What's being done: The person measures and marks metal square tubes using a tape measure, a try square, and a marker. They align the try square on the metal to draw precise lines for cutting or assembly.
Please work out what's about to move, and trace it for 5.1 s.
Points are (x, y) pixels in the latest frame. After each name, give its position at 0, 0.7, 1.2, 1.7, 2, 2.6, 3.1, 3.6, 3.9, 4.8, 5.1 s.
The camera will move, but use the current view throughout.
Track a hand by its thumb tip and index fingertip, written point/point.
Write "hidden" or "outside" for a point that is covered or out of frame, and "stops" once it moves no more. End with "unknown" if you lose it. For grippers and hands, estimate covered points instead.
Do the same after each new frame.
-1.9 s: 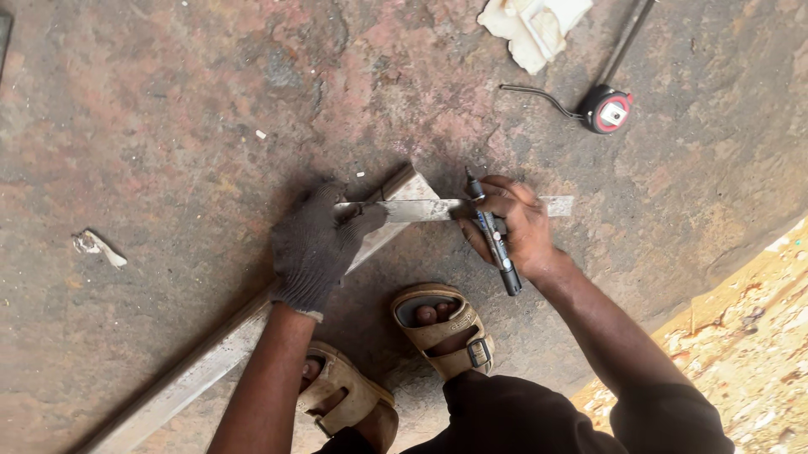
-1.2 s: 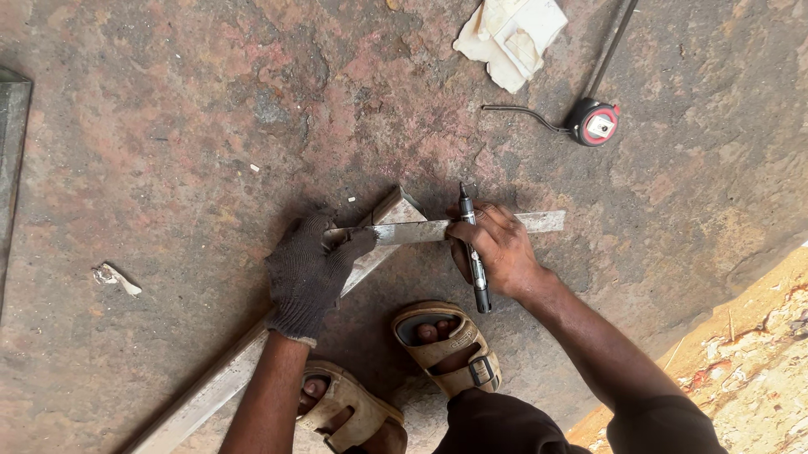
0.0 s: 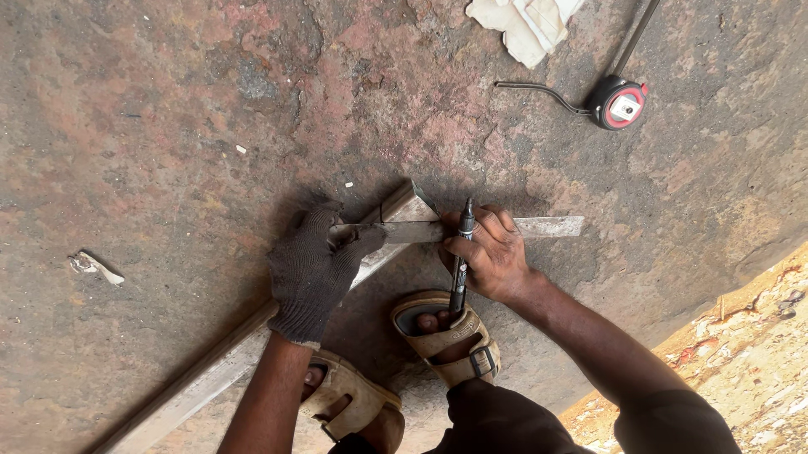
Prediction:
steel try square: (429, 231) (436, 231) (435, 234) (434, 234) (435, 232) (442, 233) (445, 225) (431, 232) stops
black marker pen: (462, 259) (474, 265) (465, 261) (465, 262) (463, 260) (518, 266) (486, 258) (463, 250) stops
right hand: (441, 246)/(449, 242) (445, 253)/(463, 248) (440, 247)/(456, 245) (442, 247)/(457, 245) (440, 248)/(454, 243) (487, 242)/(518, 245) (465, 241)/(485, 237) (448, 237)/(451, 235) stops

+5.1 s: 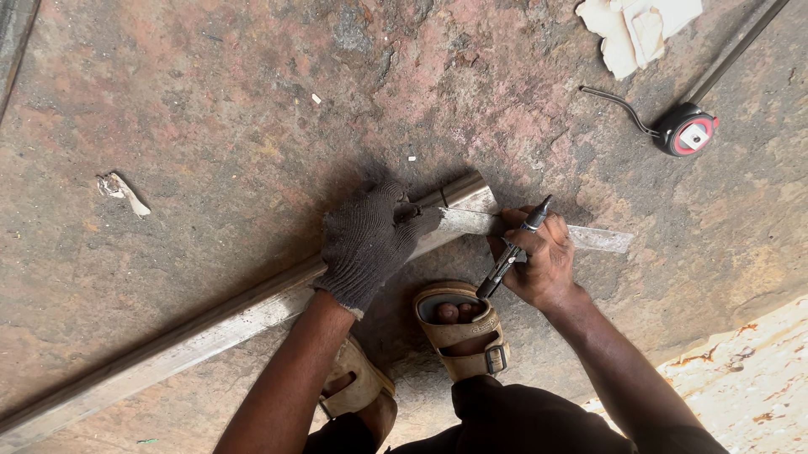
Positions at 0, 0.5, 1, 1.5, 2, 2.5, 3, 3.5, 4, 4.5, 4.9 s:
steel try square: (485, 223) (481, 224) (485, 221) (489, 220) (493, 221) (518, 223) (489, 222) stops
black marker pen: (514, 248) (512, 245) (511, 241) (511, 240) (513, 241) (666, 248) (507, 245) (515, 252) stops
right hand: (493, 239)/(510, 234) (491, 237)/(507, 232) (487, 235)/(511, 227) (489, 234)/(513, 227) (495, 233)/(517, 227) (634, 226)/(639, 212) (499, 240)/(504, 230) (495, 240)/(509, 233) (493, 244)/(525, 227) (493, 243)/(517, 235) (499, 237)/(517, 234)

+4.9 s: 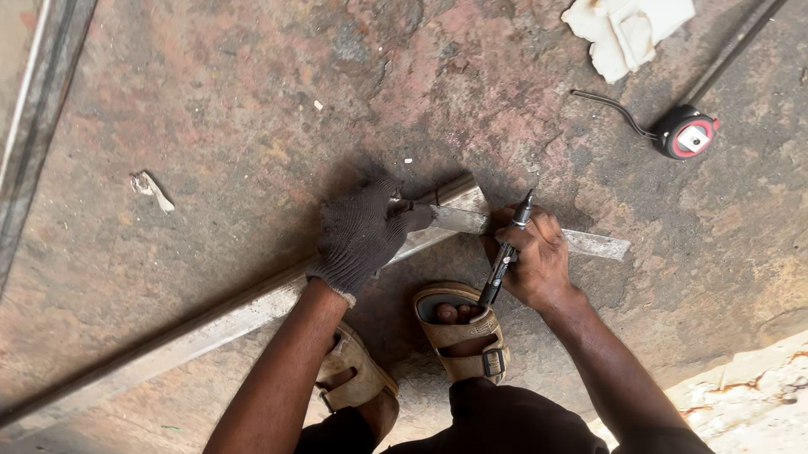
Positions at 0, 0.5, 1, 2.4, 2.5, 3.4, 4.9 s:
black marker pen: (506, 250) (508, 251) (506, 251) (511, 248) (513, 249) (514, 247) (513, 196)
left hand: (433, 219)/(403, 211) (411, 213)/(400, 199) (423, 213)/(401, 200) (424, 212)/(399, 196) (419, 214)/(398, 198) (429, 212)/(399, 200) (424, 207)/(393, 190)
right hand: (488, 238)/(501, 233) (488, 236)/(500, 232) (488, 238)/(500, 234) (485, 237)/(502, 229) (486, 237)/(503, 229) (489, 237)/(503, 228) (471, 207)/(465, 194)

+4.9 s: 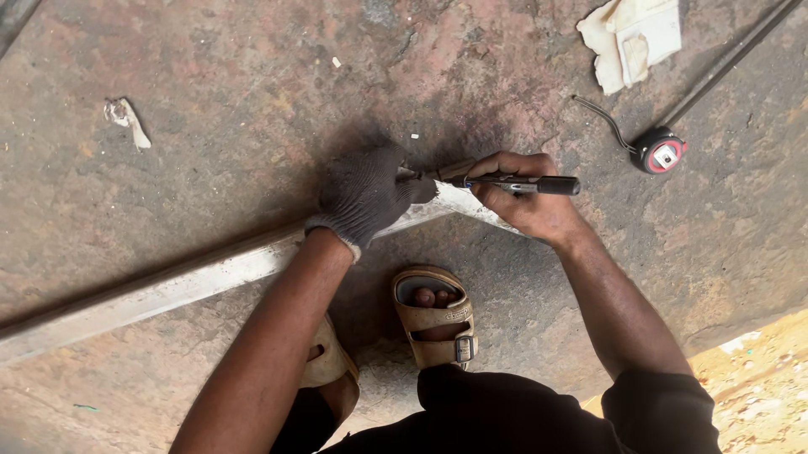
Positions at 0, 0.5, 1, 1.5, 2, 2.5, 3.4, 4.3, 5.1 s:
steel try square: (470, 206) (486, 200) (489, 196) (491, 195) (496, 190) (167, 14) hidden (249, 67) (249, 67)
black marker pen: (518, 184) (526, 162) (516, 166) (541, 165) (625, 172) (580, 126) (413, 68) (454, 152) (454, 152)
left hand: (432, 187)/(399, 170) (438, 187)/(402, 168) (439, 186)/(405, 167) (434, 179)/(403, 159) (436, 176)/(401, 155) (131, 69)/(137, 68) (281, 82)/(225, 35) outside (115, 1)/outside
right hand: (477, 192)/(472, 179) (487, 172)/(484, 170) (481, 186)/(473, 169) (500, 187)/(498, 171) (569, 161)/(566, 147) (588, 103)/(579, 57) (446, 58)/(448, 66) outside outside

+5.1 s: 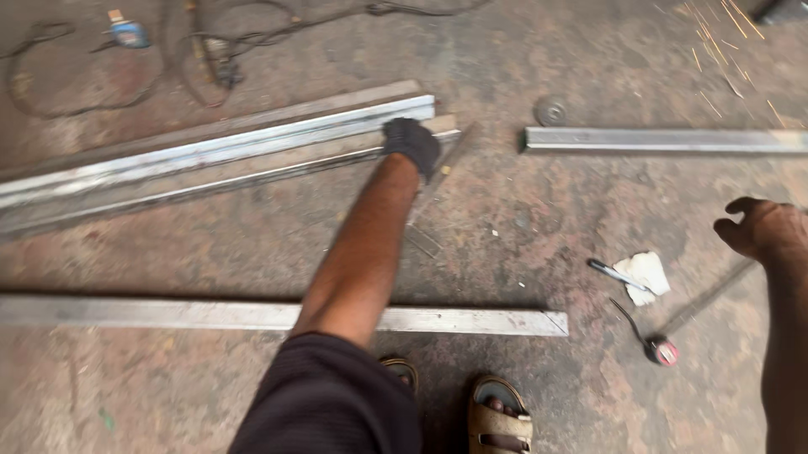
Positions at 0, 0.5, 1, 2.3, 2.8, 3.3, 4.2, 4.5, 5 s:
left hand: (430, 160)/(427, 151) (456, 168)/(451, 158) (480, 164)/(478, 157) (428, 171)/(420, 150) (440, 161)/(432, 140) (443, 166)/(436, 144) (458, 190)/(455, 165) stops

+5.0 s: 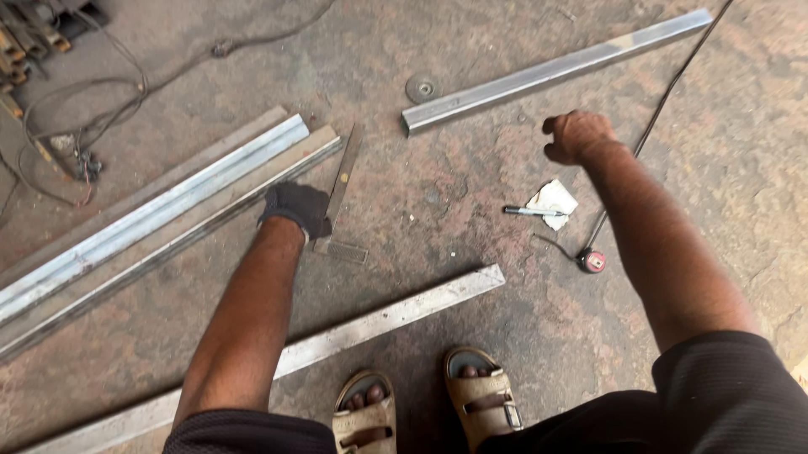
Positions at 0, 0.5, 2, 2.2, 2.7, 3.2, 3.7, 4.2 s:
steel try square: (338, 193) (338, 193) (343, 220) (328, 222) (336, 219) (692, 207) (683, 313) (676, 327)
long worn silver square tube: (290, 357) (290, 357) (290, 357) (290, 357) (290, 357) (340, 414) (371, 396) (212, 424)
left hand: (326, 229)/(317, 210) (326, 221)/(309, 202) (285, 364)/(272, 366) (281, 369)/(269, 370) (289, 371)/(275, 368) (299, 386)/(283, 397) (360, 420)/(317, 386) (307, 396)/(266, 356)
right hand: (549, 149)/(547, 129) (552, 170)/(554, 150) (363, 294)/(374, 268) (360, 294)/(384, 265) (380, 292)/(396, 276) (649, 278)/(667, 257) (623, 348)/(636, 338) (635, 361)/(650, 352)

